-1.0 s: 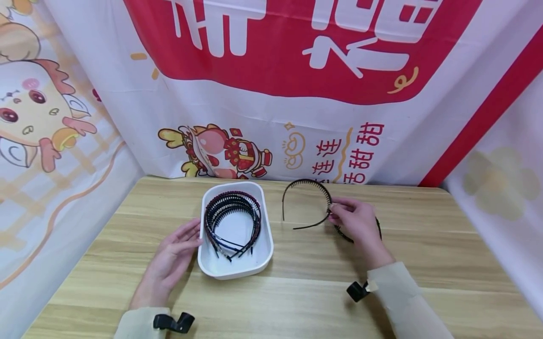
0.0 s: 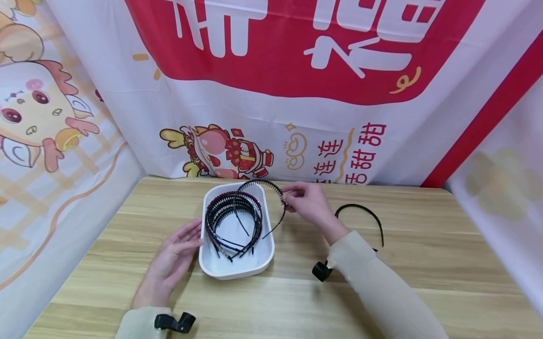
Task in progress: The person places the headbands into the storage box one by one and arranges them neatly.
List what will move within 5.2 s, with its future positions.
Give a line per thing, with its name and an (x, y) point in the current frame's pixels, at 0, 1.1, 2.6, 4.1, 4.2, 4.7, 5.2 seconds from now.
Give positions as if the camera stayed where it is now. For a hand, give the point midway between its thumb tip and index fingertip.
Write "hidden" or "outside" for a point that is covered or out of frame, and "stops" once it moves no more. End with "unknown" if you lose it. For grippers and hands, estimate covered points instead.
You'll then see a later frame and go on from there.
black toothed headband: (261, 205) (235, 215) (232, 217) stops
right hand: (279, 194) (252, 195) (247, 198) (246, 197) (246, 196) (242, 193) (241, 192)

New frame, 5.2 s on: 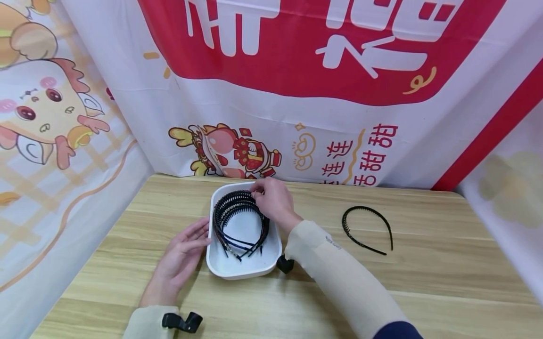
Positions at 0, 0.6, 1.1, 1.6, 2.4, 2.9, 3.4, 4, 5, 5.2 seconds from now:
right hand: (249, 192) (246, 191) (246, 192) (252, 196) (263, 210) (259, 207) (256, 200) (254, 196) stops

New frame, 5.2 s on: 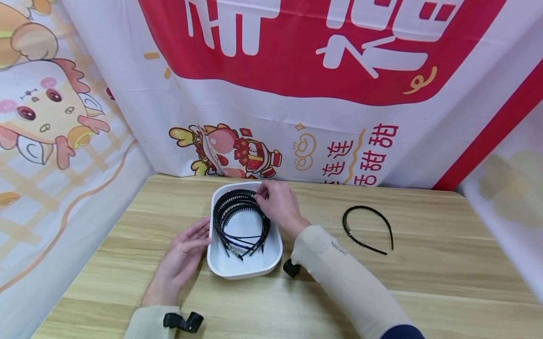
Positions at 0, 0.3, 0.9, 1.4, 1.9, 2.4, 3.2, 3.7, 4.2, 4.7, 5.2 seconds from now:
right hand: (253, 195) (253, 195) (254, 195) (273, 197) (319, 206) (361, 220) (388, 229) (385, 229) (384, 227) (385, 233) (384, 233)

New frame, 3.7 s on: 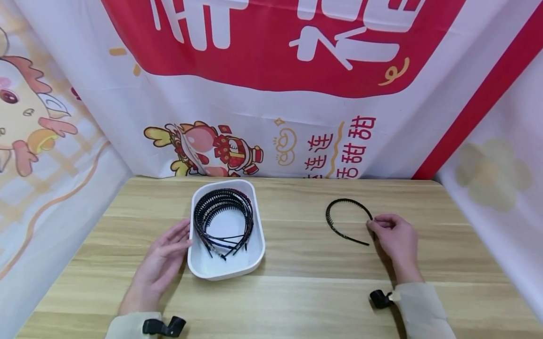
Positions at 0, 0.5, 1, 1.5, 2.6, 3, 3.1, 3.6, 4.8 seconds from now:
black wavy headband: (350, 220) (349, 222) (349, 224) (348, 223) (290, 202) (259, 200) (253, 200) (227, 203) (221, 212)
right hand: (367, 220) (366, 218) (367, 224) (366, 224) (311, 200) (281, 201) (274, 203) (251, 208) (242, 212)

